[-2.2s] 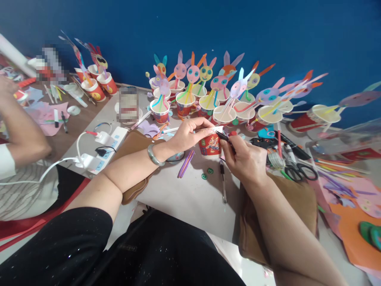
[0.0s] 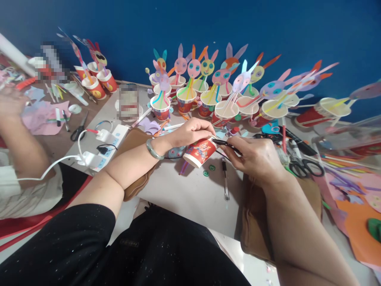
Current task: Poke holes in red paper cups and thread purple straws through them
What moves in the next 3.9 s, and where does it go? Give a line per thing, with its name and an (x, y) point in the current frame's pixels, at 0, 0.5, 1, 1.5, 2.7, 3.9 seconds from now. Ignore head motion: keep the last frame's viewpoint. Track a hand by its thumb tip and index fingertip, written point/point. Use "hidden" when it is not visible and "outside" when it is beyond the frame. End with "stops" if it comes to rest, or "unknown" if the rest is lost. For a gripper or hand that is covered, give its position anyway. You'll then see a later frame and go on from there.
red paper cup: (201, 152) (197, 154) (199, 153) (201, 151) (197, 154) (213, 135)
black thread snips: (223, 143) (221, 146) (222, 144) (222, 142) (221, 146) (227, 135)
left hand: (212, 135)/(212, 140) (212, 139)/(213, 144) (212, 136)/(212, 140) (212, 134)/(212, 138) (212, 138)/(212, 144) (212, 123)/(210, 126)
right hand: (222, 146)/(230, 151) (221, 150)/(229, 155) (223, 147)/(230, 151) (223, 145)/(230, 149) (224, 148)/(230, 152) (224, 138)/(228, 145)

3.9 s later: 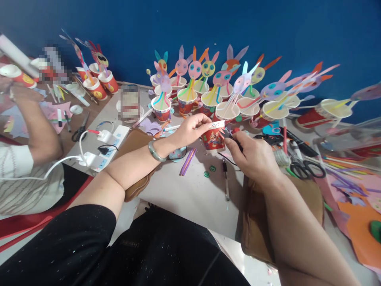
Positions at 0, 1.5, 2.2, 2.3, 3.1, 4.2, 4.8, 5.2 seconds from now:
red paper cup: (214, 136) (220, 132) (220, 133) (218, 139) (226, 134) (220, 131) stops
black thread snips: (228, 136) (223, 139) (254, 123) (256, 129) (242, 139) (242, 139) (244, 141) (239, 143)
left hand: (213, 124)/(210, 127) (215, 129)/(210, 132) (216, 126)/(211, 129) (218, 127)/(212, 130) (222, 138)/(219, 134) (220, 133)/(216, 118) (224, 141)/(219, 119) (227, 144)/(228, 115)
right hand: (225, 139)/(229, 146) (220, 141)/(223, 148) (250, 126)/(248, 139) (242, 126)/(248, 138) (210, 144)/(238, 143) (219, 139)/(237, 140) (217, 141)/(239, 140) (210, 145)/(229, 138)

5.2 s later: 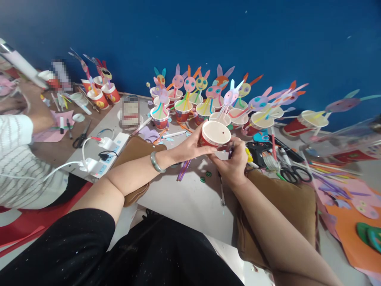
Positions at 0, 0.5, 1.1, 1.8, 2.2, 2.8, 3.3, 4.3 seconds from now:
red paper cup: (214, 137) (207, 137) (208, 135) (208, 131) (216, 142) (214, 143) (208, 138) (204, 130)
black thread snips: (230, 149) (230, 147) (231, 143) (228, 141) (237, 155) (232, 156) (227, 151) (219, 141)
left hand: (219, 150)/(219, 124) (214, 130)/(211, 128) (214, 130)/(210, 130) (214, 140)/(206, 124) (215, 157)/(217, 130) (219, 162)/(219, 132) (215, 142)/(216, 131) (214, 141)/(196, 124)
right hand: (205, 151)/(222, 144) (205, 150)/(219, 143) (221, 145)/(223, 151) (222, 142)/(226, 146) (222, 150)/(232, 152) (217, 151)/(229, 154) (233, 142)/(228, 149) (214, 143)/(218, 150)

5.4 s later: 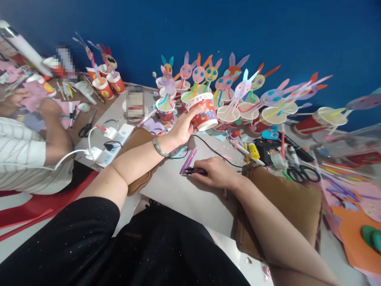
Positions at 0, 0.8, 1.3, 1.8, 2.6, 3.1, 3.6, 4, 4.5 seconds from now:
red paper cup: (203, 113) (203, 121) (206, 128) (207, 136) (204, 130) (204, 130) (204, 130) hidden hidden
bunch of purple and orange straws: (188, 161) (187, 164) (195, 166) (236, 136) (227, 130) (236, 135) stops
left hand: (202, 103)/(202, 107) (208, 117)/(200, 108) (209, 128)/(201, 115) (216, 147)/(208, 119) (226, 143)/(214, 147) (225, 147)/(216, 149) (225, 141)/(218, 146) (226, 141)/(218, 146) (223, 140)/(223, 141)
right hand: (192, 174)/(195, 174) (195, 159)/(186, 153) (200, 156)/(194, 157) (238, 138)/(234, 128) (227, 140)/(236, 127) (231, 134)/(230, 140) (232, 135)/(233, 138) (236, 134)/(236, 138) (233, 134)/(234, 139)

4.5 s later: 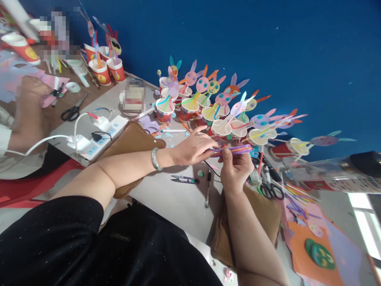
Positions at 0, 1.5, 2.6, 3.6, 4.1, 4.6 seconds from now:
bunch of purple and orange straws: (232, 149) (224, 152) (224, 151) (221, 145) (212, 139) (211, 136)
left hand: (216, 151)/(215, 151) (221, 150)/(208, 154) (215, 156)/(211, 157) (216, 154)/(211, 152) (220, 145)/(207, 149) (217, 140)/(203, 145)
right hand: (226, 148)/(225, 152) (219, 150)/(218, 155) (223, 147)/(222, 155) (219, 150)/(218, 149) (210, 151)/(208, 155) (210, 151)/(208, 156)

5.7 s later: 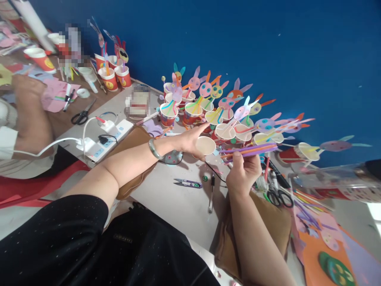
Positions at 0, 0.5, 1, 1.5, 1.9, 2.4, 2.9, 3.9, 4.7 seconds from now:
red paper cup: (205, 148) (212, 153) (215, 154) (215, 155) (214, 156) (206, 158) (202, 163) (207, 156) (210, 159)
bunch of purple and orange straws: (249, 150) (246, 144) (233, 159) (230, 161) (227, 163) (228, 159) (228, 157) (227, 151) (221, 160)
left hand: (204, 161)/(212, 123) (212, 164)/(217, 145) (214, 168)/(219, 148) (215, 167)/(217, 150) (214, 168)/(217, 152) (199, 156)/(215, 153) (208, 154)/(206, 154) (206, 145)/(219, 144) (209, 169)/(225, 159)
right hand: (236, 149)/(236, 154) (226, 152)/(231, 150) (218, 153)/(221, 156) (217, 153)/(221, 156) (214, 154)/(217, 158) (212, 151)/(217, 157) (211, 152)/(215, 157) (214, 154)/(218, 151) (215, 157)/(216, 156)

